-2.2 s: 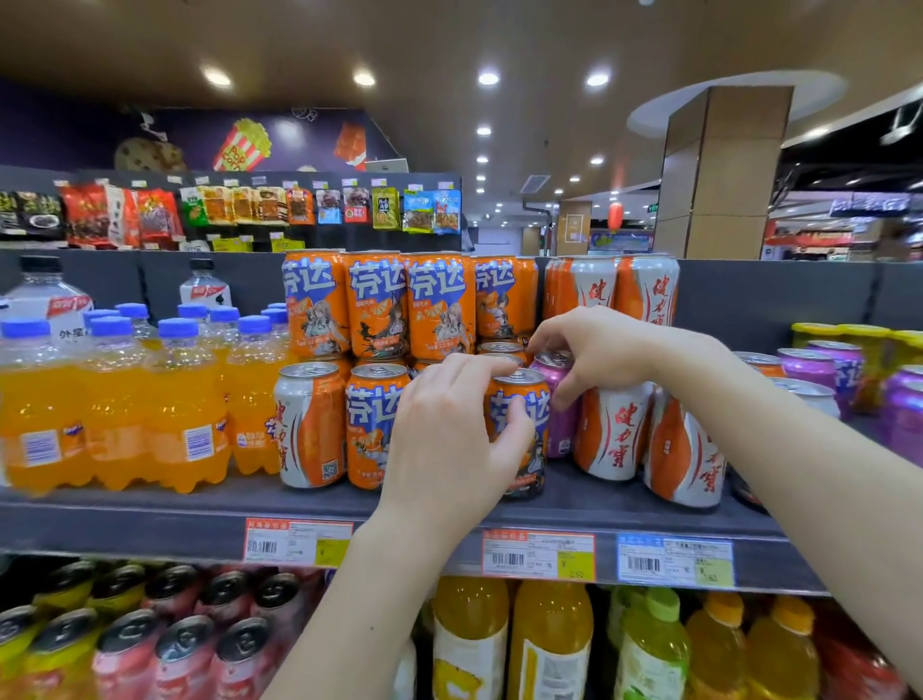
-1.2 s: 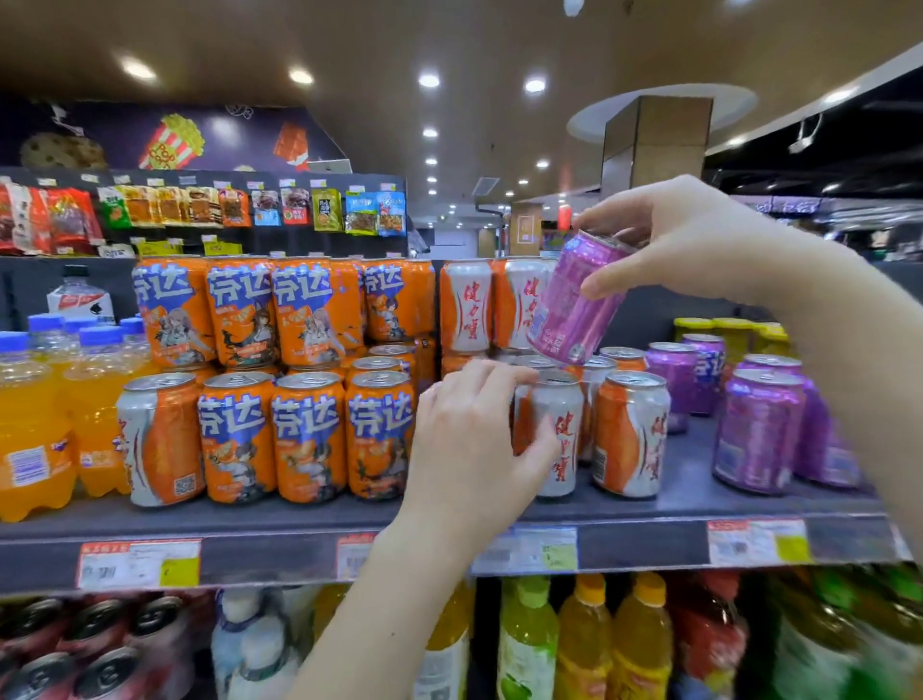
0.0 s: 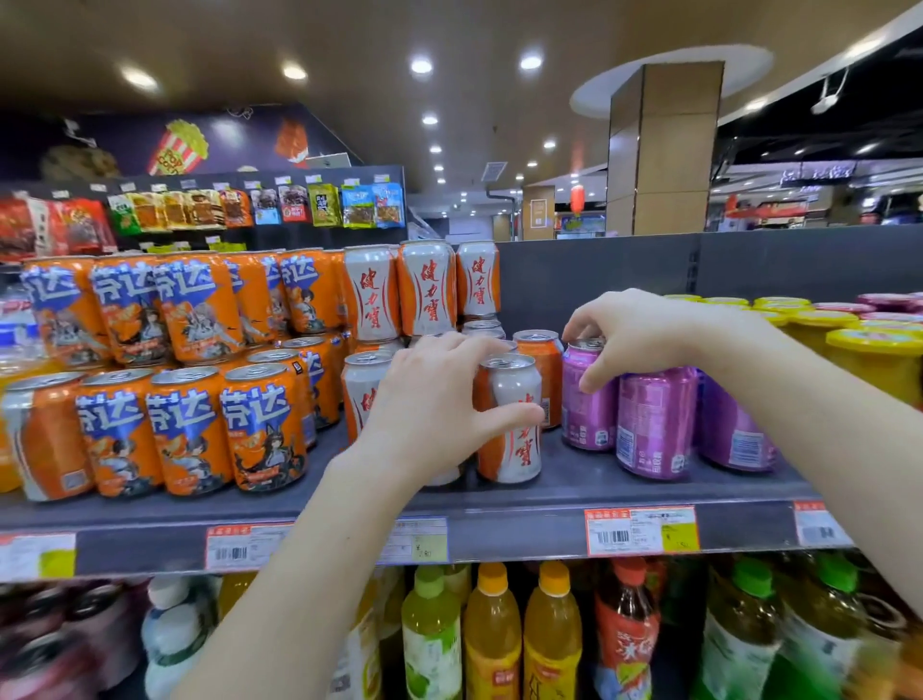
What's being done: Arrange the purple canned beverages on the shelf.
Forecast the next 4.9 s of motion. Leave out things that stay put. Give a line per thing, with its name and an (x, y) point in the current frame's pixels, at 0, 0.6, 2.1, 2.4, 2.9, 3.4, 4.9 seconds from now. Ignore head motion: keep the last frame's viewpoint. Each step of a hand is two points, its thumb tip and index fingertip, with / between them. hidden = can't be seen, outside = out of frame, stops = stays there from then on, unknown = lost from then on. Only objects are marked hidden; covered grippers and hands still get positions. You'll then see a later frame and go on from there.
purple Fanta can: (476, 339) (476, 339) (476, 339) (476, 339) (476, 339) (476, 339) (491, 319)
silver and orange Jianlibao can: (366, 395) (380, 415) (361, 405) (361, 402) hidden hidden hidden
silver and orange Jianlibao can: (441, 465) (441, 465) (441, 465) (441, 465) (389, 430) (358, 427) hidden
silver and orange Jianlibao can: (509, 419) (506, 418) (479, 422) (479, 422) (446, 426) (416, 422) (403, 415)
left hand: (543, 403)/(507, 345) (391, 388)/(395, 341) (364, 380)/(365, 352) (358, 371)/(369, 345) (401, 407)/(405, 355) (362, 408)/(373, 358) (438, 380)/(436, 336)
right hand: (577, 390)/(561, 339) (488, 409)/(502, 354) (463, 409)/(498, 334) (453, 410)/(489, 337) (431, 444)/(460, 341) (402, 443)/(439, 350) (470, 294)/(499, 293)

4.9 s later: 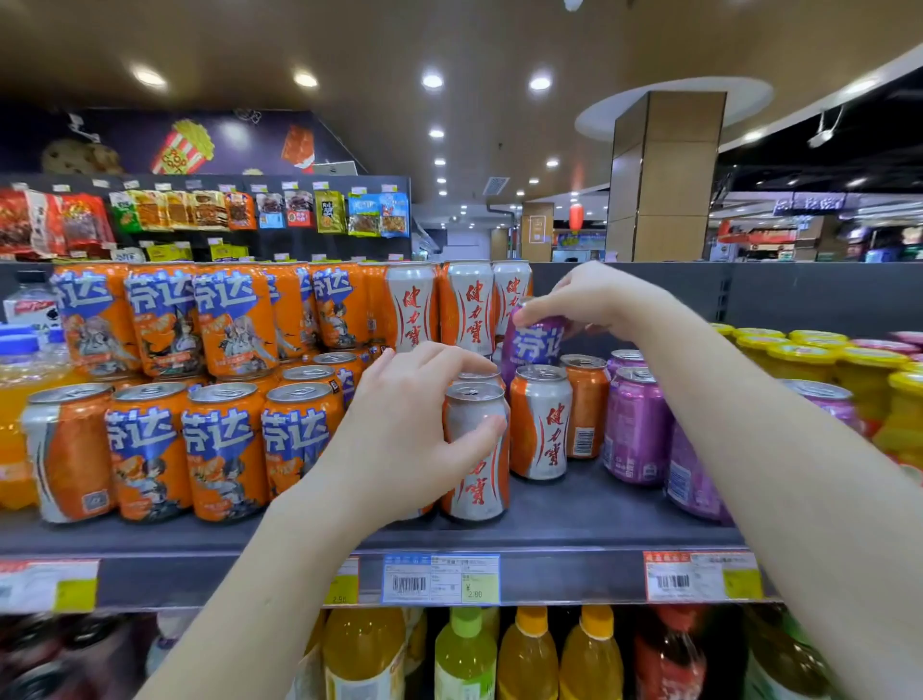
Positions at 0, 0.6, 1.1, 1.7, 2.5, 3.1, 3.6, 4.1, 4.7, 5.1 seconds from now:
purple Fanta can: (534, 343) (592, 298) (585, 447) (629, 457) stops
silver and orange Jianlibao can: (475, 450) (484, 451) (492, 462) stops
silver and orange Jianlibao can: (583, 406) (583, 406) (583, 406) (583, 406) (572, 406) (596, 302) (565, 398) (549, 439) stops
left hand: (503, 412)/(496, 363) (517, 410)/(502, 363) (533, 427)/(519, 376) (555, 413)/(539, 369) (542, 425)/(530, 397) (534, 429)/(523, 392) (499, 454)/(482, 401) (481, 460)/(475, 394) (487, 456)/(479, 392) (549, 426)/(541, 353)
right hand: (515, 317)/(540, 317) (587, 237)/(600, 267) (554, 388)/(583, 401) (598, 407)/(614, 394) (569, 392)/(580, 378) (583, 290)/(596, 238) (519, 366)/(553, 338) (499, 384)/(570, 387) (534, 427)/(558, 389) (546, 435)/(566, 367)

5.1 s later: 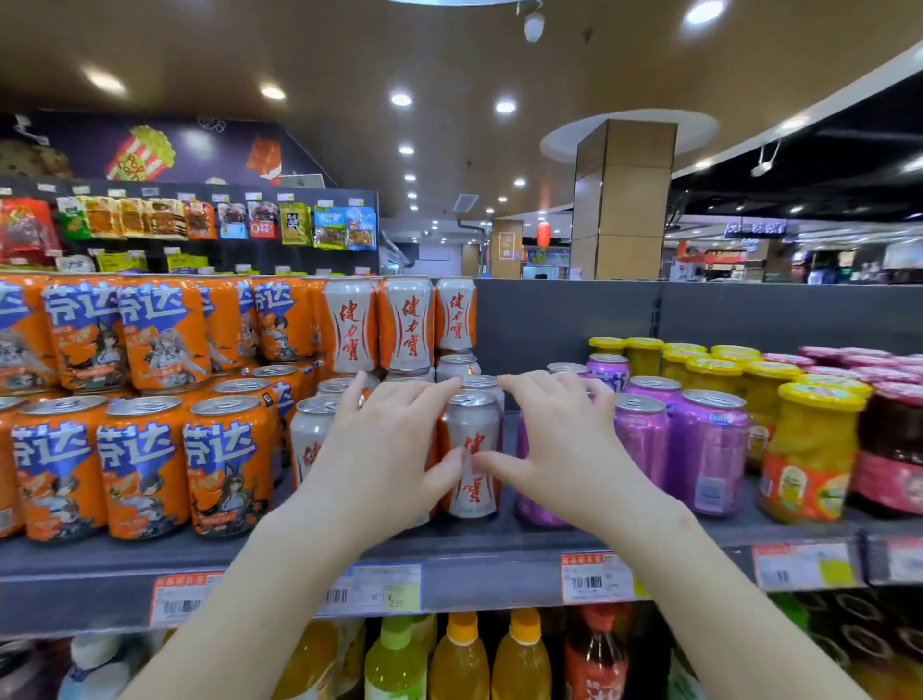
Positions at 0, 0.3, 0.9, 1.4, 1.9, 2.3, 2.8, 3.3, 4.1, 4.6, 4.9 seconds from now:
purple Fanta can: (539, 473) (553, 462) stops
silver and orange Jianlibao can: (472, 453) (473, 454) (487, 440) (489, 436) (475, 431) (466, 432) (461, 431) (452, 393) stops
silver and orange Jianlibao can: (405, 325) (405, 325) (405, 325) (405, 325) (405, 325) (405, 325) (405, 325) (406, 324) (465, 340) (474, 415) (476, 446)
left hand: (470, 435)/(466, 365) (486, 437)/(481, 382) (491, 420)/(477, 384) (441, 420)/(417, 386) (421, 448)/(412, 385) (419, 449)/(412, 385) (422, 447)/(412, 383) (421, 448)/(412, 387) (415, 438)/(409, 386) stops
right hand: (469, 444)/(492, 379) (528, 450)/(552, 396) (530, 450)/(554, 402) (465, 397)/(507, 387) (463, 414)/(495, 376) (454, 414)/(479, 372) (472, 427)/(487, 411) (402, 315)/(434, 317) (430, 350)/(466, 289) (441, 443)/(469, 355) (439, 450)/(483, 390)

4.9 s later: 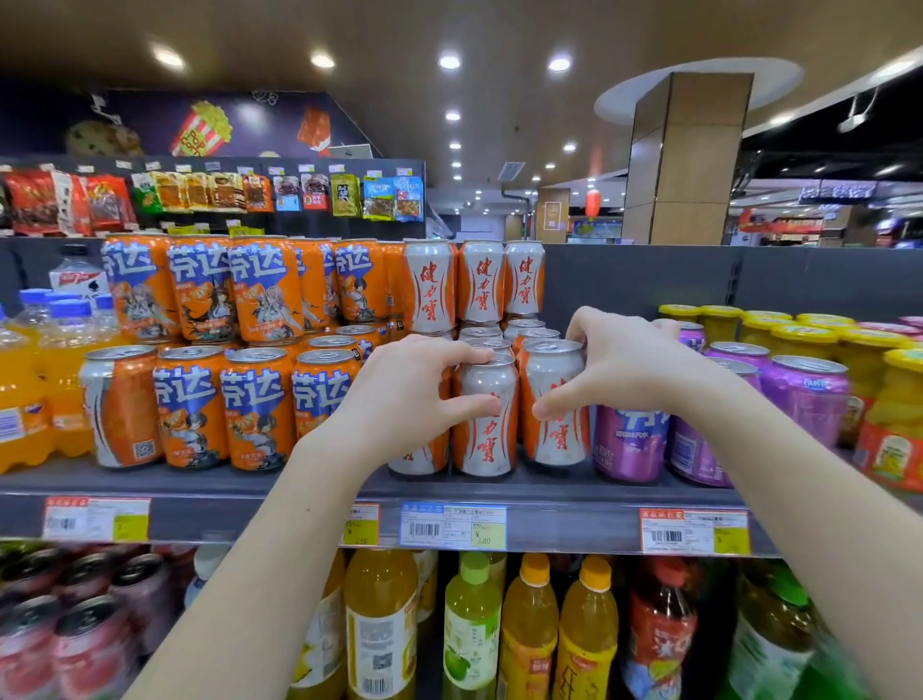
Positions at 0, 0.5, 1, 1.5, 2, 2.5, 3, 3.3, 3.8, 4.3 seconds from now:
purple Fanta can: (704, 440) (704, 440) (704, 440) (704, 440) (704, 440) (704, 440) (701, 425) (706, 422) (720, 420) (709, 419)
purple Fanta can: (805, 404) (805, 404) (805, 404) (805, 404) (805, 404) (805, 404) (805, 404) (805, 404) (814, 414) (763, 420)
silver and orange Jianlibao can: (420, 450) (420, 450) (421, 416) (425, 416) (434, 394) stops
silver and orange Jianlibao can: (554, 404) (559, 416) (552, 417) (554, 416) (556, 428) stops
left hand: (501, 394)/(493, 340) (492, 393)/(490, 337) (473, 402)/(470, 335) (452, 410)/(452, 343) (468, 412)/(461, 352) (662, 388)/(642, 331) (687, 407)/(652, 355) (688, 405)/(657, 354) (704, 402)/(666, 340) (744, 403)/(698, 356)
right hand: (526, 404)/(564, 349) (550, 416)/(562, 367) (547, 412)/(554, 346) (531, 423)/(548, 340) (590, 401)/(608, 338) (702, 446)/(767, 409) (707, 462)/(720, 420) (679, 453)/(741, 416) (817, 436)/(860, 400) (767, 452)/(803, 401)

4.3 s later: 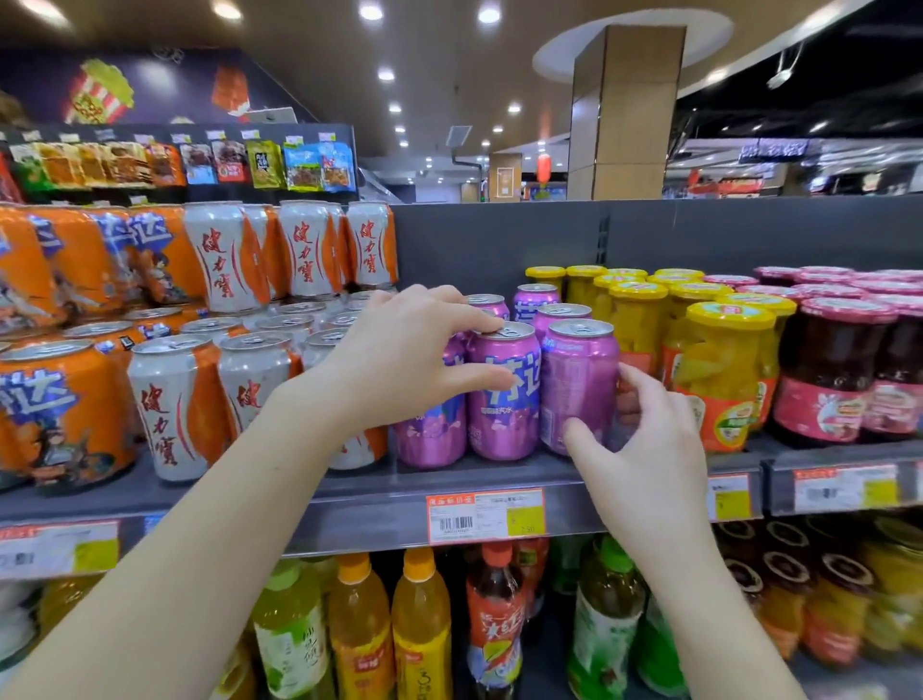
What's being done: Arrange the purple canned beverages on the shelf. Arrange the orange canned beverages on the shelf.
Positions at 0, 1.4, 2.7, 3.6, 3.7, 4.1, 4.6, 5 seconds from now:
purple Fanta can: (562, 319) (560, 312) (535, 311) (542, 317) stops
left hand: (520, 374)/(504, 322) (489, 317)/(495, 306) (446, 305)/(440, 293) (467, 313)/(466, 303) (467, 311)/(468, 297) (466, 296)/(472, 277) (449, 289)/(455, 269) (439, 291)/(445, 275)
right hand: (572, 423)/(611, 365) (537, 303)/(553, 286) (486, 281)/(506, 280) (536, 319)/(525, 303) (536, 318)/(523, 302) (539, 279)/(525, 270) (512, 309)/(529, 290) (517, 313)/(533, 297)

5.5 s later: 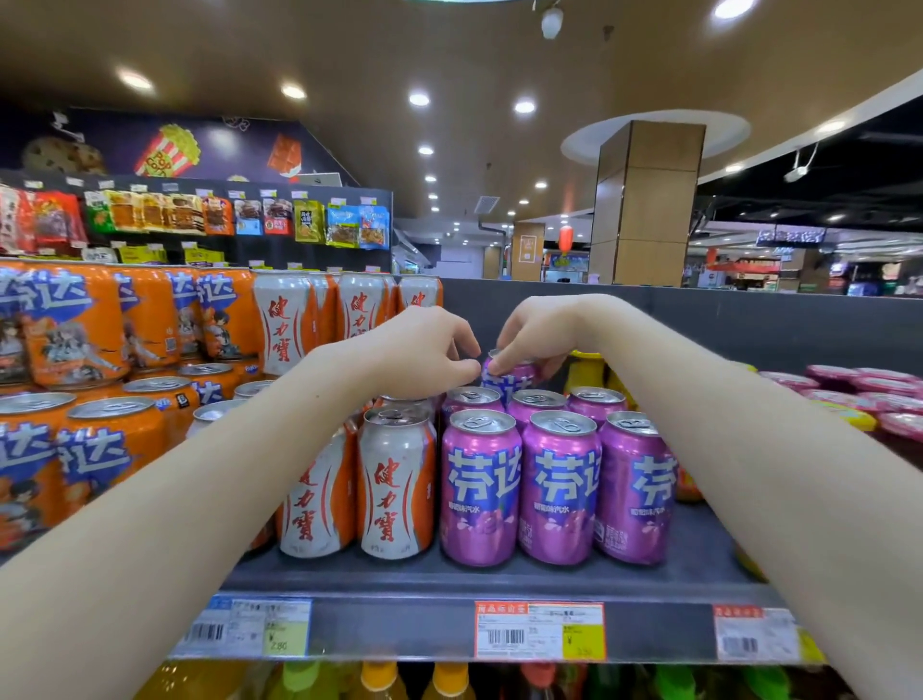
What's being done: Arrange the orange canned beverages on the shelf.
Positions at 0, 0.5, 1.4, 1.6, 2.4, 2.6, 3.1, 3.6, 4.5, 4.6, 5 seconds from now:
purple Fanta can: (509, 381) (481, 384) (481, 384) (481, 384) hidden hidden hidden hidden hidden hidden hidden
orange Fanta can: (118, 450) (118, 450) (118, 450) (118, 450) (118, 450) (118, 450) (118, 450) (106, 471) (90, 472) (83, 469) (62, 467)
left hand: (480, 359)/(482, 348) (474, 369)/(472, 369) (514, 449)/(503, 415) (513, 447)/(500, 413) outside outside outside outside outside outside outside
right hand: (489, 367)/(498, 355) (472, 360)/(471, 346) (599, 475)/(669, 399) (610, 491)/(670, 417) (97, 579)/(117, 525) (35, 528)/(115, 458) (64, 497)/(170, 445) (51, 496)/(151, 445) (30, 502)/(144, 436) (26, 502)/(135, 439) (6, 498)/(117, 436)

